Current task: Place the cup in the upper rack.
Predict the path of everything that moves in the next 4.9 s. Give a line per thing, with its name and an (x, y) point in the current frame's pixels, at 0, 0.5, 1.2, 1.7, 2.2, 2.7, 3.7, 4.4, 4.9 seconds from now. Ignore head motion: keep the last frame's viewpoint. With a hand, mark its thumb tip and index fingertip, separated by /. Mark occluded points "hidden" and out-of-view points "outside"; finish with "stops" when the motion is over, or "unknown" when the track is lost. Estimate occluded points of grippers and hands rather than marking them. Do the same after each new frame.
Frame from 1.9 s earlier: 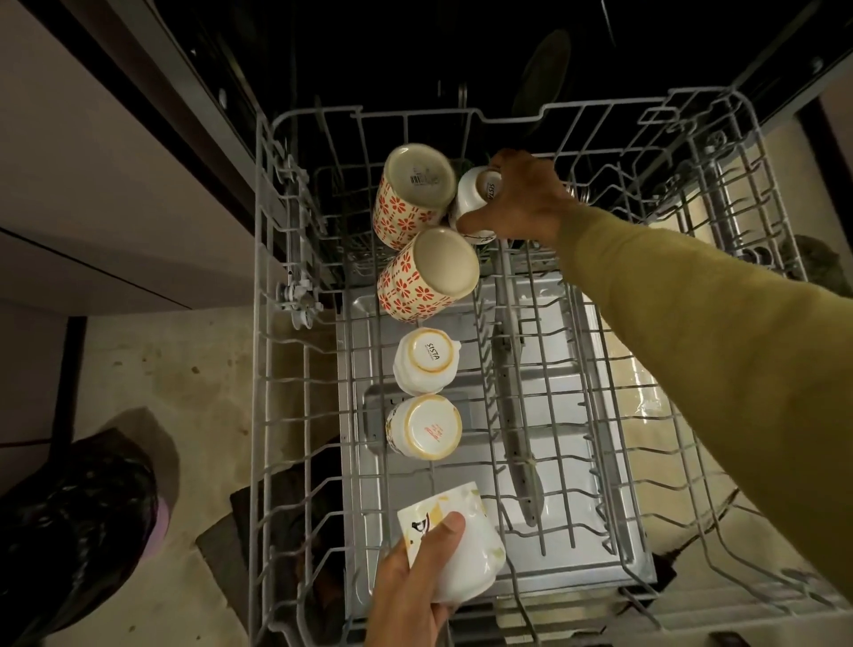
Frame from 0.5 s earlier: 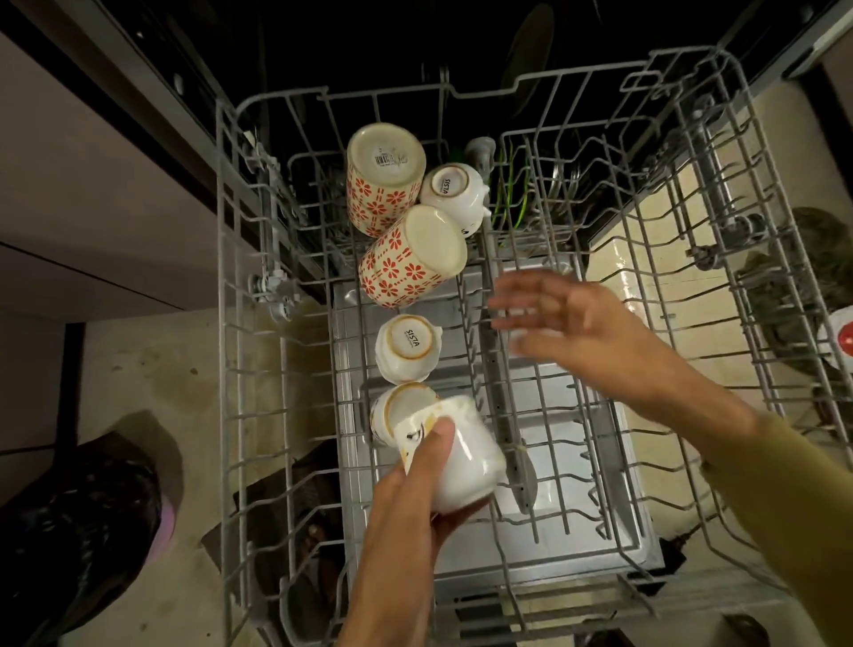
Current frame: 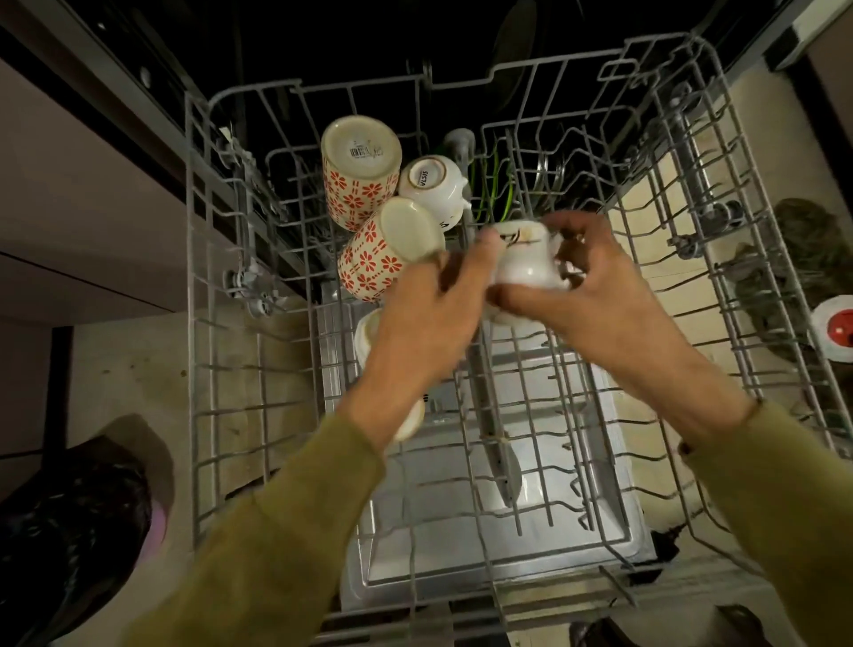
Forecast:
white cup with yellow branch pattern: (525, 264) (504, 237) (446, 239) (446, 259) stops
red floral mug: (388, 248) (411, 241) (382, 244) (381, 245) (384, 246) (383, 250) (351, 240) stops
left hand: (496, 239)/(499, 291) (444, 263)/(413, 189) (412, 273)/(382, 193) (411, 269)/(380, 197) (414, 269)/(379, 189) (415, 281)/(377, 211) unknown
right hand: (489, 298)/(539, 217) (509, 225)/(518, 219) (411, 222)/(456, 211) (423, 219)/(455, 233) (414, 212)/(462, 236) (461, 246)/(484, 242) unknown

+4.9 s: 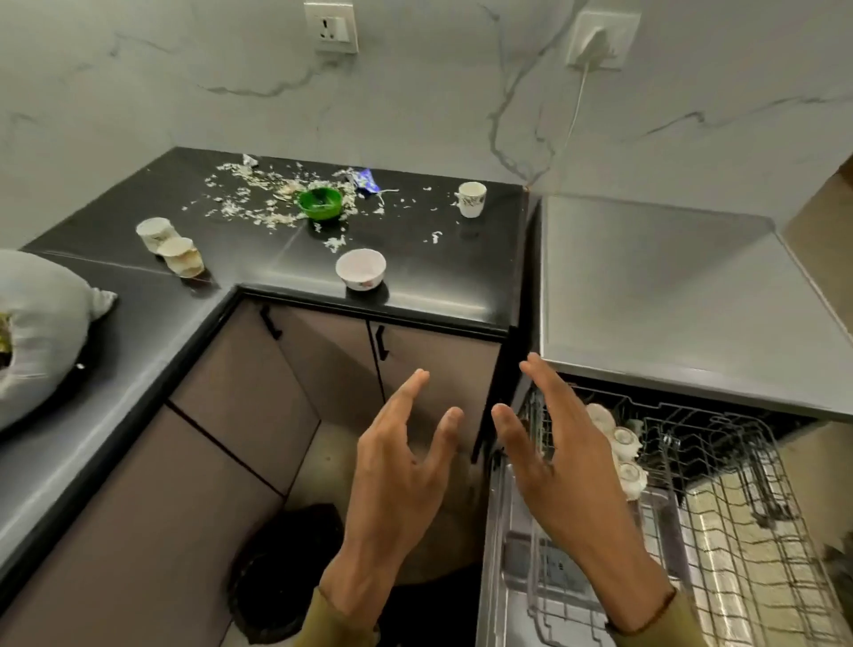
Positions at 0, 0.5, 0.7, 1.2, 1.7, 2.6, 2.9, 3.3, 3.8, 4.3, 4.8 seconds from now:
cream cup with orange pattern: (183, 257) (183, 257) (183, 257) (183, 257) (183, 257) (183, 257) (183, 257) (183, 257) (183, 257) (186, 256) (165, 257)
left hand: (460, 413)/(425, 361) (320, 395)/(298, 351) (305, 391)/(286, 351) (302, 337)/(284, 312) (325, 285)/(302, 282) (246, 212)/(234, 209) (239, 207)/(228, 206) (247, 201)/(231, 207) (202, 219)/(177, 213) (196, 257)/(165, 238) (182, 253)/(155, 241)
right hand: (500, 416)/(521, 353) (357, 391)/(396, 337) (337, 386)/(376, 334) (346, 332)/(368, 287) (362, 275)/(369, 245) (262, 195)/(275, 182) (251, 188)/(265, 179) (265, 177)/(269, 162) (234, 187)/(241, 177) (186, 200)/(199, 190) (153, 220)/(161, 209)

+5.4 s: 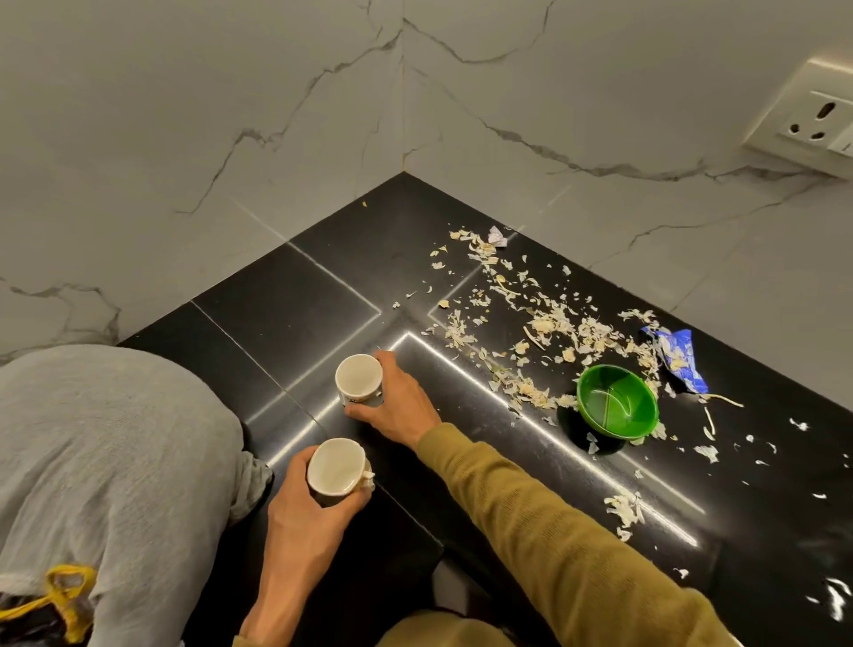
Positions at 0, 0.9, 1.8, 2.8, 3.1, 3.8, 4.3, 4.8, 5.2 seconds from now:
cream cup with orange pattern: (339, 471) (457, 482) outside outside outside hidden hidden hidden hidden
white cup with branch and bird pattern: (360, 380) (584, 536) outside outside hidden hidden hidden hidden hidden
left hand: (375, 490)/(334, 448) (483, 491)/(473, 457) outside outside unknown
right hand: (346, 408)/(372, 366) (599, 543)/(572, 508) outside unknown

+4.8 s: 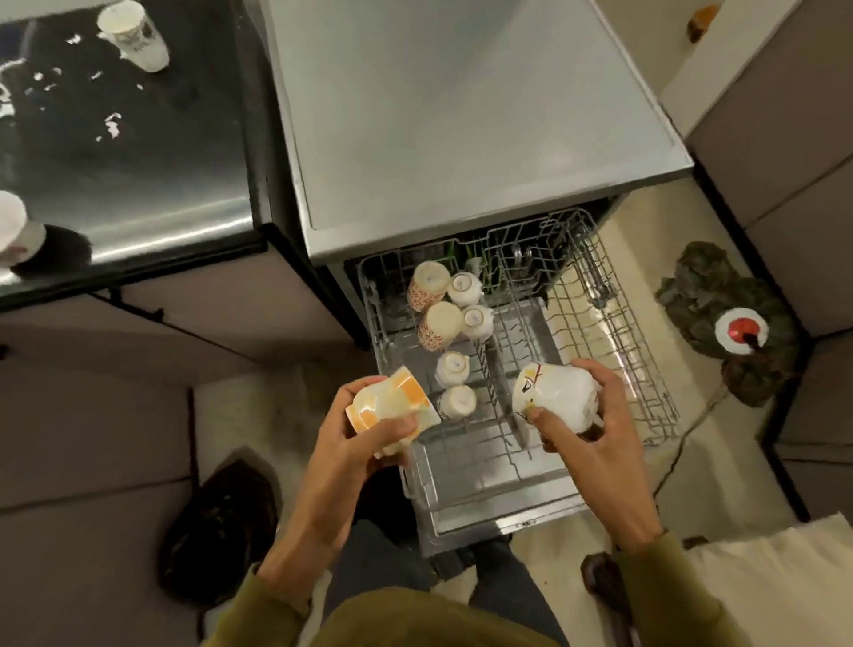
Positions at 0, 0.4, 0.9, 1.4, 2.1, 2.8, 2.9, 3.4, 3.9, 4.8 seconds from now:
cream cup with orange pattern: (393, 411) (477, 444) (447, 420) (456, 428) (469, 433) (490, 424) (493, 421) (504, 385) (494, 386) (490, 394)
white cup with branch and bird pattern: (556, 398) (543, 365) (491, 350) stops
left hand: (413, 431)/(396, 384) (505, 462)/(468, 425) (462, 433)/(446, 409) (472, 441)/(454, 417) (474, 424)/(468, 419) (501, 406)/(491, 409) (507, 408)/(493, 408) (490, 415)/(479, 400) (485, 424)/(478, 411) (486, 423)/(481, 413)
right hand: (532, 414)/(570, 365) (529, 389)/(549, 343) (482, 367)/(495, 331) (478, 370)/(490, 337) (495, 431)/(495, 394) (487, 454)/(492, 399) (489, 448)/(492, 399) (496, 405)/(507, 367) (487, 405)/(497, 369) (489, 415)/(496, 372)

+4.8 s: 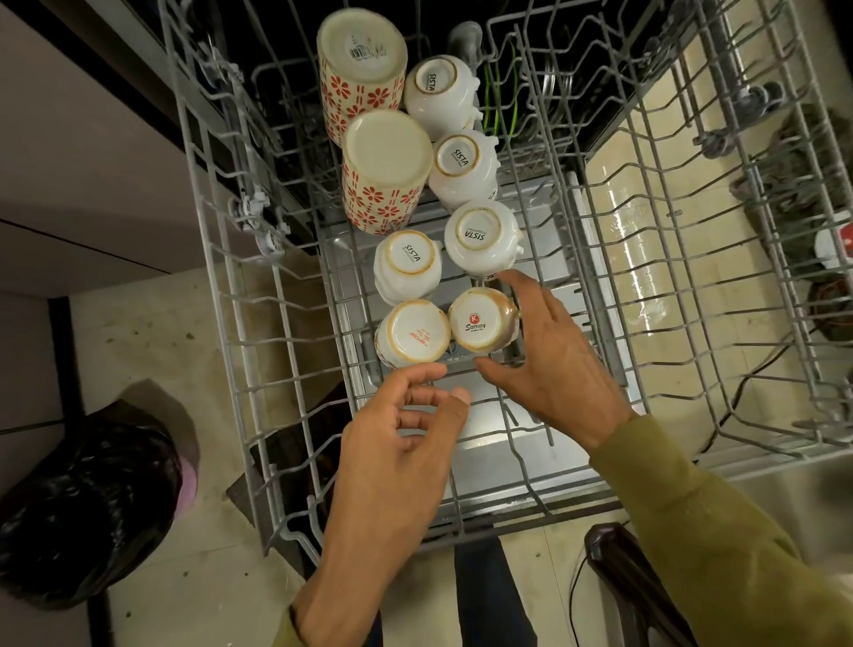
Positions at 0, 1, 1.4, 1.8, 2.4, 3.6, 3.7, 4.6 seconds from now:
left hand: (465, 392)/(456, 364) (281, 542)/(269, 395) unknown
right hand: (476, 362)/(496, 275) (397, 433)/(488, 180) unknown

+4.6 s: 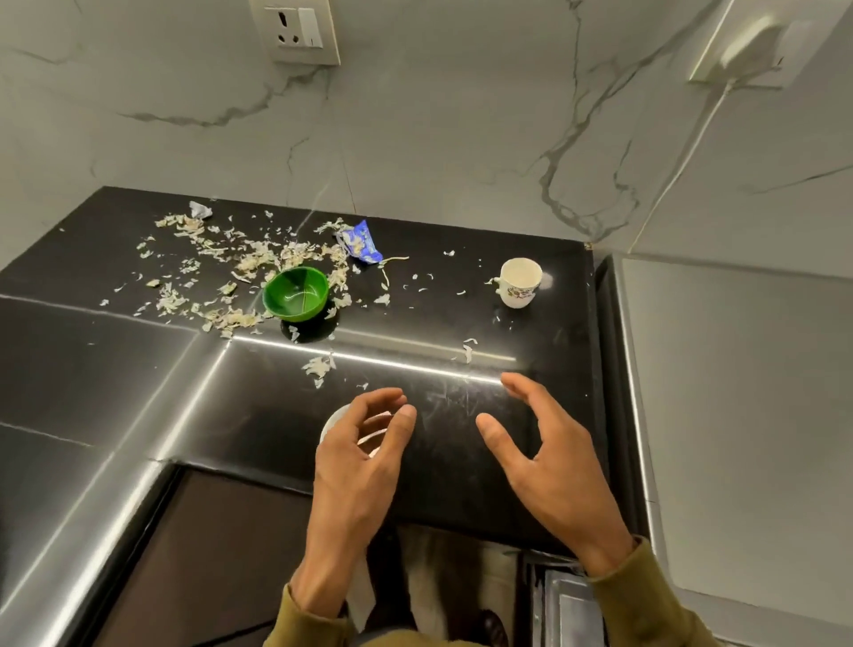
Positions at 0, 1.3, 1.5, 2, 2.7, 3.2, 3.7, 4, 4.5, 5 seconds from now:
white cup with floral band: (518, 283) (501, 315) (458, 342) (416, 376) (506, 579) outside outside outside hidden hidden
left hand: (411, 412)/(409, 392) (390, 325)/(394, 316) (419, 344)/(413, 318) (423, 420)/(421, 346) outside/(519, 545) outside outside unknown
right hand: (481, 421)/(496, 370) (497, 337)/(500, 333) (465, 350)/(464, 349) (451, 360)/(415, 378) (570, 636)/(525, 610) outside outside unknown

